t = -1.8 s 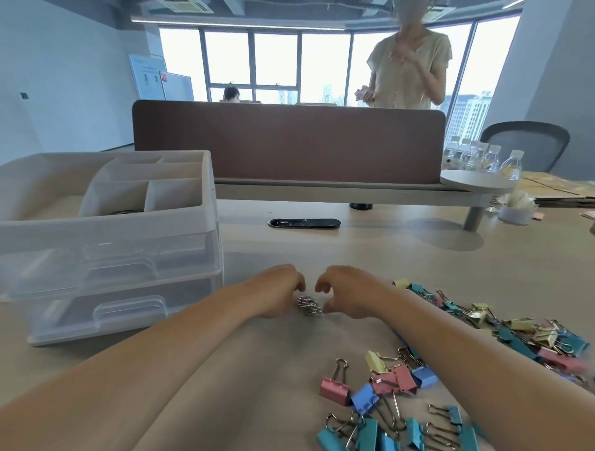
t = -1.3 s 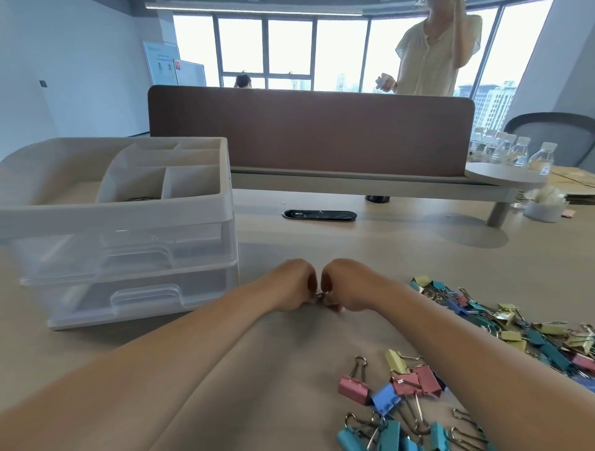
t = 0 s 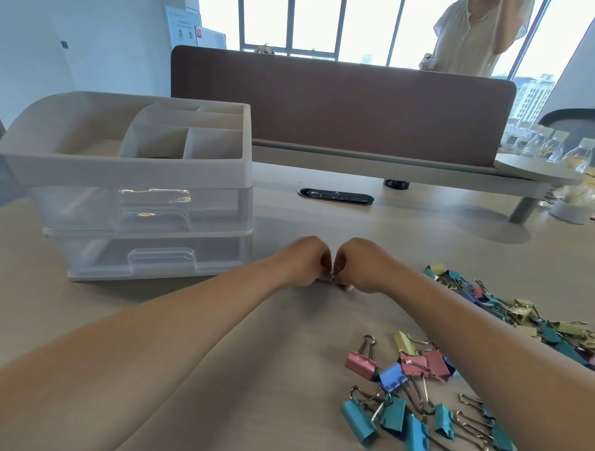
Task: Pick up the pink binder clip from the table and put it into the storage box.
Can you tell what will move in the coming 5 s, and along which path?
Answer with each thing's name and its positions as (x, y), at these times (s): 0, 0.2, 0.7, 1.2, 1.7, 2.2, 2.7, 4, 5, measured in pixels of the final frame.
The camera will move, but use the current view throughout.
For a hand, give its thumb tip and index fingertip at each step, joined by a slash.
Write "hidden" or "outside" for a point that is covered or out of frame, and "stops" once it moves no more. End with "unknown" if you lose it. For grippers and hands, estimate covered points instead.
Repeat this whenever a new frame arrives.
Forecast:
bunch of silver paper clips: (332, 277) (334, 276) (332, 279) (334, 278) (337, 254) (290, 162) (156, 120) hidden hidden
left hand: (331, 275)/(328, 274) (330, 271)/(325, 275) (324, 271)/(326, 272) (324, 269)/(327, 272) (331, 245)/(331, 247) (281, 157)/(279, 169) (149, 108)/(160, 123) (365, 259)/(363, 252) (373, 278)/(370, 277)
right hand: (344, 278)/(340, 284) (346, 279)/(347, 283) (348, 285)/(351, 287) (346, 277)/(347, 280) (346, 252)/(347, 256) (301, 165)/(304, 169) (174, 127)/(179, 134) (390, 259)/(390, 258) (389, 283)/(390, 275)

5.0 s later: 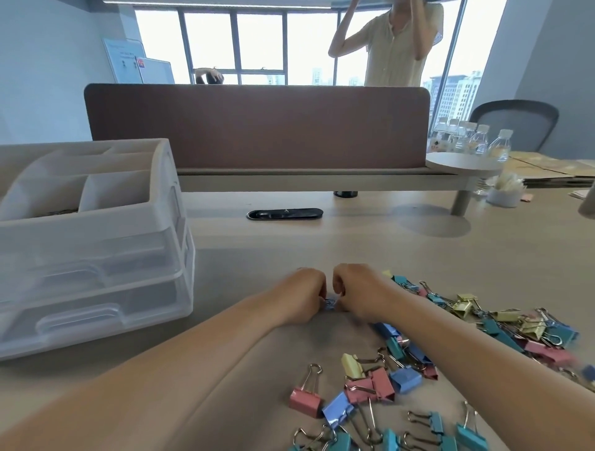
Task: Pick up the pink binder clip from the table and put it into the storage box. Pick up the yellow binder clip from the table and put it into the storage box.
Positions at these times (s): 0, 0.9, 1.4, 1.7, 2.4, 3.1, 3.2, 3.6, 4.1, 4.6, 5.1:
bunch of blue paper clips: (330, 301) (207, 211) (106, 181) hidden hidden hidden hidden hidden hidden hidden hidden
small bunch of colorful binder clips: (367, 407) (367, 407) (367, 407) (367, 407) (367, 407) (340, 415) (336, 415) (362, 419) (364, 398) (413, 408) (454, 415)
left hand: (321, 298)/(318, 297) (197, 202)/(203, 207) (77, 178)/(94, 192) (78, 177)/(94, 190) (277, 341)/(274, 340) outside/(312, 444) outside/(302, 450) (302, 412)/(315, 416) outside/(341, 427) (402, 433)/(393, 401) outside
right hand: (336, 302)/(337, 293) (223, 209)/(218, 213) (138, 173)/(132, 183) (136, 174)/(127, 186) (299, 334)/(303, 335) outside outside (369, 426)/(393, 411) outside/(388, 421) (453, 405)/(455, 402) outside/(456, 419)

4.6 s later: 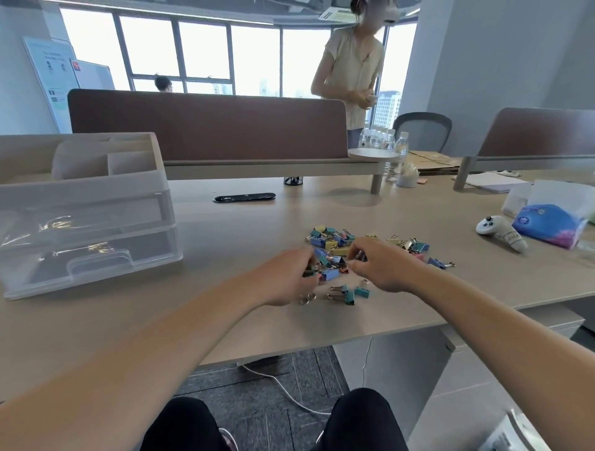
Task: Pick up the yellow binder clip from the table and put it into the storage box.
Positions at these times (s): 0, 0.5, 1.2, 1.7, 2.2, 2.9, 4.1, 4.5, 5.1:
single silver paper clip: hidden hidden (350, 314) (350, 314) (350, 314) (353, 314) (122, 172) hidden hidden
small bunch of colorful binder clips: (333, 284) (354, 289) (349, 291) (345, 292) (343, 288) (352, 283) hidden hidden (270, 268)
left hand: (320, 275)/(316, 265) (353, 292)/(351, 285) (353, 296)/(352, 289) (338, 298)/(342, 287) (323, 289)/(333, 277) (348, 305)/(351, 306) (107, 161)/(109, 169) (38, 146)/(49, 151) (164, 191)/(160, 199)
right hand: (346, 262)/(348, 264) (364, 295)/(354, 283) (362, 294)/(363, 289) (364, 295)/(361, 280) (368, 287)/(351, 262) (365, 286)/(359, 265) (125, 168)/(123, 174) (94, 155)/(96, 169) (191, 189)/(194, 197)

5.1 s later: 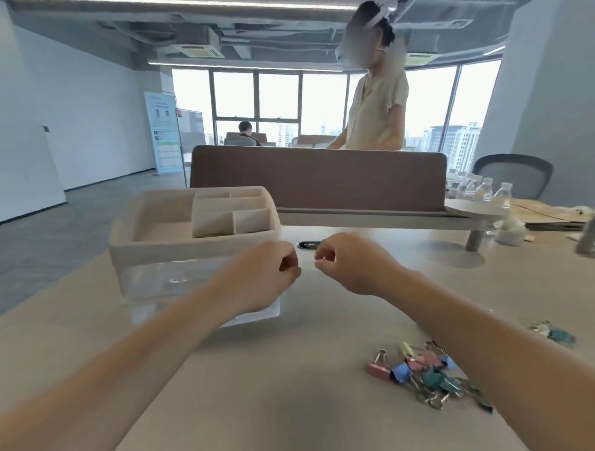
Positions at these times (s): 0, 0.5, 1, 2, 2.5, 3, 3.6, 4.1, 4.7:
small bunch of colorful binder clips: (426, 377) (461, 385) (442, 361) (404, 345) stops
large bunch of colorful binder clips: (497, 335) (497, 335) (497, 335) (497, 335) (451, 316) (395, 300) (394, 307) (504, 346) (430, 320)
left hand: (302, 265)/(297, 272) (431, 398)/(414, 352) (428, 377)/(425, 355) (372, 289)/(381, 295) (405, 293)/(379, 284) (388, 302)/(388, 296) (374, 273)/(387, 275) (437, 347)/(422, 301) (418, 313)/(421, 303)
right hand: (319, 259)/(319, 266) (470, 395)/(460, 343) (443, 392)/(428, 334) (399, 289)/(389, 287) (429, 324)/(421, 282) (396, 312)/(394, 298) (410, 285)/(398, 279) (480, 355)/(472, 307) (443, 334)/(431, 313)

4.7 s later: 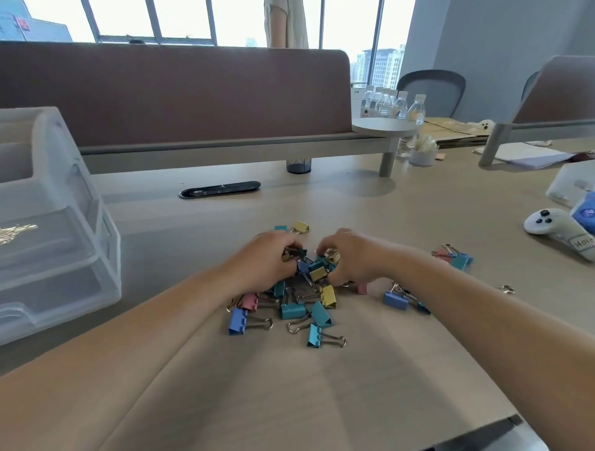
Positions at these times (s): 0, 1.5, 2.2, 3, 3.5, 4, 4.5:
large bunch of colorful binder clips: (314, 266) (435, 281) (397, 273) (345, 243) (354, 276) (348, 277) (296, 275)
left hand: (298, 260)/(304, 246) (424, 319)/(425, 247) (383, 280)/(394, 253) (336, 244)/(336, 227) (366, 257)/(362, 243) (345, 267)/(343, 257) (313, 326)/(325, 307)
right hand: (328, 280)/(318, 255) (464, 313)/(449, 242) (409, 285)/(397, 262) (353, 255)/(349, 235) (402, 258)/(405, 246) (384, 272)/(388, 279) (351, 278)/(352, 287)

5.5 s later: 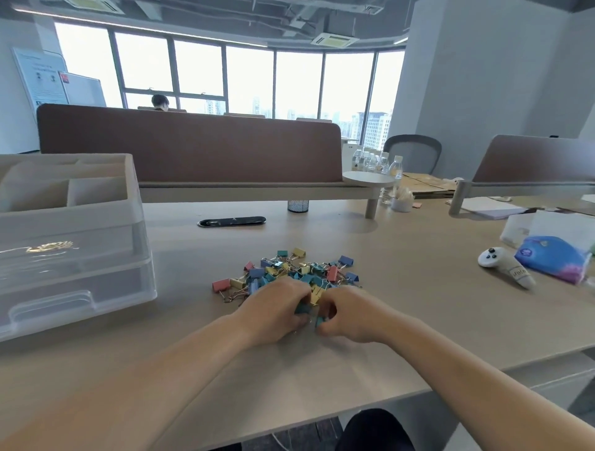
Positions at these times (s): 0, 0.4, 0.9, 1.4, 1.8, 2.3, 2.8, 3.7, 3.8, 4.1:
teal binder clip: hidden hidden hidden hidden hidden (280, 287) (278, 269) outside outside outside
teal binder clips: hidden hidden hidden hidden hidden (294, 275) (299, 269) (23, 148) outside outside
left hand: (308, 312)/(305, 307) (283, 272)/(282, 269) (262, 279)/(268, 281) (279, 297)/(279, 285) (280, 298)/(279, 292) (290, 296)/(284, 286) (287, 274)/(284, 267) outside outside outside
right hand: (315, 328)/(324, 319) (309, 301)/(301, 292) (274, 317)/(285, 307) (294, 278)/(300, 291) (292, 275)/(297, 284) (291, 265)/(299, 271) (292, 254)/(292, 274) outside/(29, 160) outside/(2, 153) outside

